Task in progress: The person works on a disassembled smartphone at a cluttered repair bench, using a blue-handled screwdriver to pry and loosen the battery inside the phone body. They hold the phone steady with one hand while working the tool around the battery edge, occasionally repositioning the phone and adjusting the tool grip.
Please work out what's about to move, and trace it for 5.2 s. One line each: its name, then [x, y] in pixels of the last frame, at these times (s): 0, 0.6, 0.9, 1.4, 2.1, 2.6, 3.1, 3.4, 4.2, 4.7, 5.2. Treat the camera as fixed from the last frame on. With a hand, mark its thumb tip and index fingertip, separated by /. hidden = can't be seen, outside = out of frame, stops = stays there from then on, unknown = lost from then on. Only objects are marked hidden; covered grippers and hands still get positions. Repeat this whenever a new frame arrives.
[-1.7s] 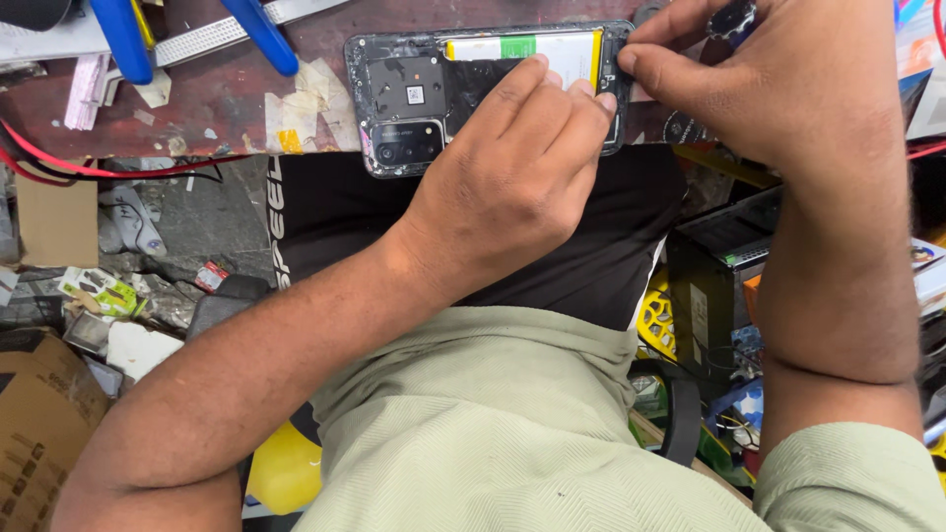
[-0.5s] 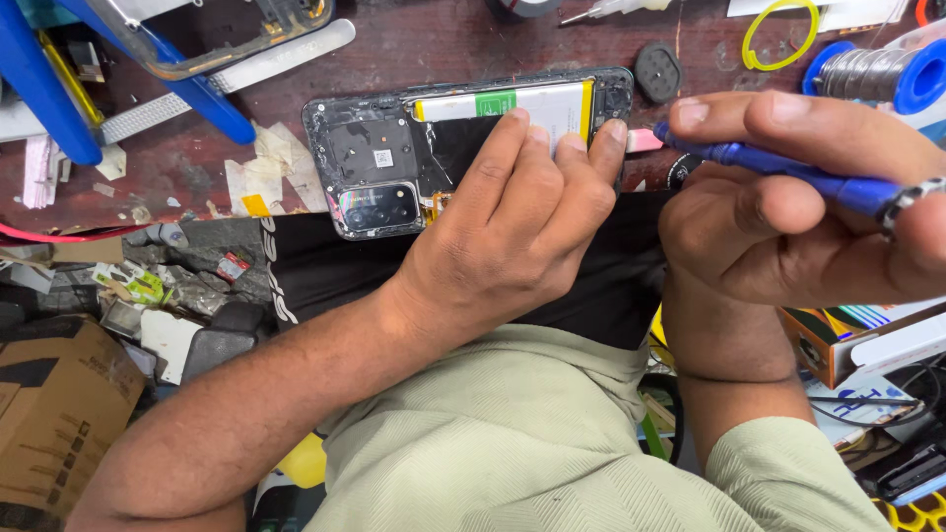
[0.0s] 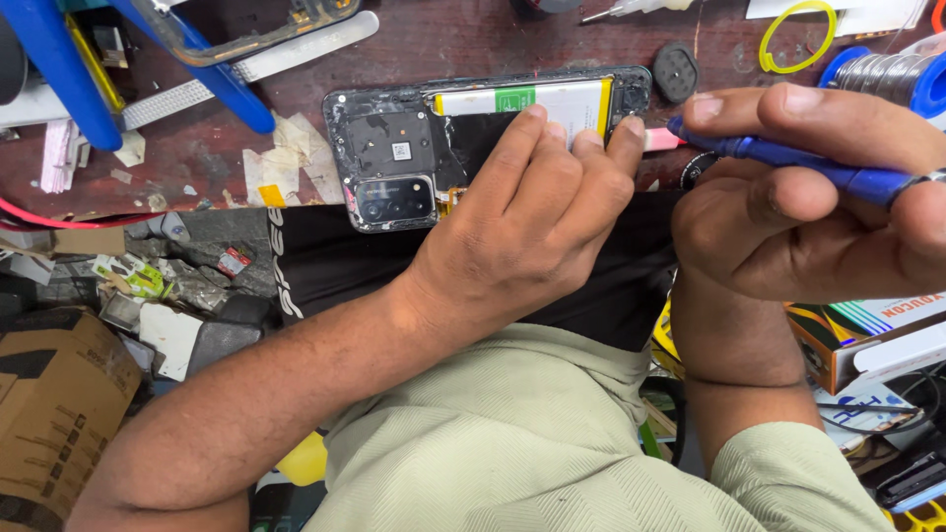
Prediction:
blue-handled screwdriver: [798, 161] [715, 156] [725, 124] [776, 113] [785, 84] [774, 101] [820, 123] [812, 161] [798, 154] stops
left hand: [581, 173]/[628, 118] [584, 182]/[613, 124] [578, 187]/[609, 125] [583, 189]/[613, 124] [602, 192]/[629, 127] [527, 232]/[550, 194] outside outside outside outside outside
right hand: [803, 203]/outside [754, 196]/[848, 150] [755, 143]/[848, 110] [783, 130]/[874, 89] [743, 77]/[848, 62] [705, 98]/[815, 87] [732, 101]/[941, 100] [756, 130]/outside [749, 123]/outside [758, 117]/outside [758, 124]/outside

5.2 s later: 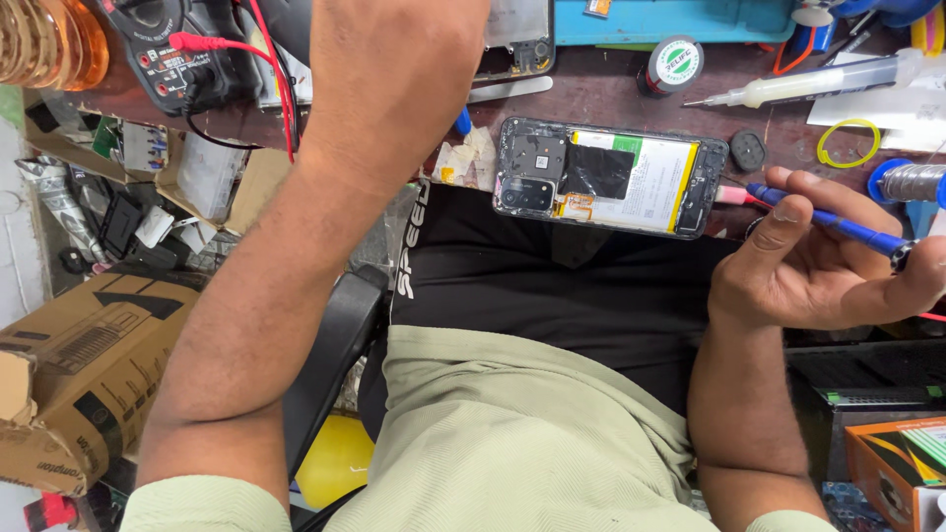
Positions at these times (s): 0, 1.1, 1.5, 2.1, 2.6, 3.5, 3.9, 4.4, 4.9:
blue-handled screwdriver: [828, 220] [850, 224] [852, 220] [894, 241] [871, 239] [861, 249] [845, 299] [811, 307] [765, 363]
right hand: [797, 196]/outside [835, 205]/outside [833, 203]/outside [873, 227]/outside [851, 229]/outside [838, 242]/outside [799, 298]/outside [752, 305]/[859, 293] [698, 353]/[756, 323]

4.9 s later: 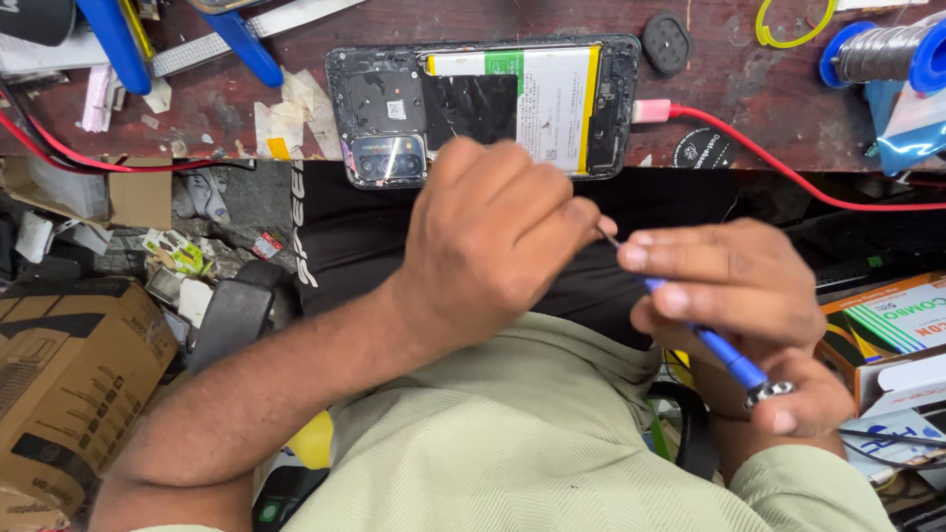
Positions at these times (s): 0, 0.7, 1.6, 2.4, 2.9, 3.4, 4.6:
blue-handled screwdriver: [702, 331] [733, 287] [719, 237] [713, 237] [702, 228] [679, 222] [659, 219]
left hand: [593, 226]/[577, 222] [607, 273]/[627, 180] [552, 256]/[593, 165] [551, 244]/[590, 169] [544, 221]/[577, 165] [537, 188]/[545, 166] [531, 181]/[531, 173]
right hand: [628, 322]/[688, 287] [669, 254]/[790, 316] [654, 228]/[823, 245] [661, 219]/[802, 243] [673, 201]/[763, 211] [654, 228]/[744, 226] [666, 234]/[735, 239]

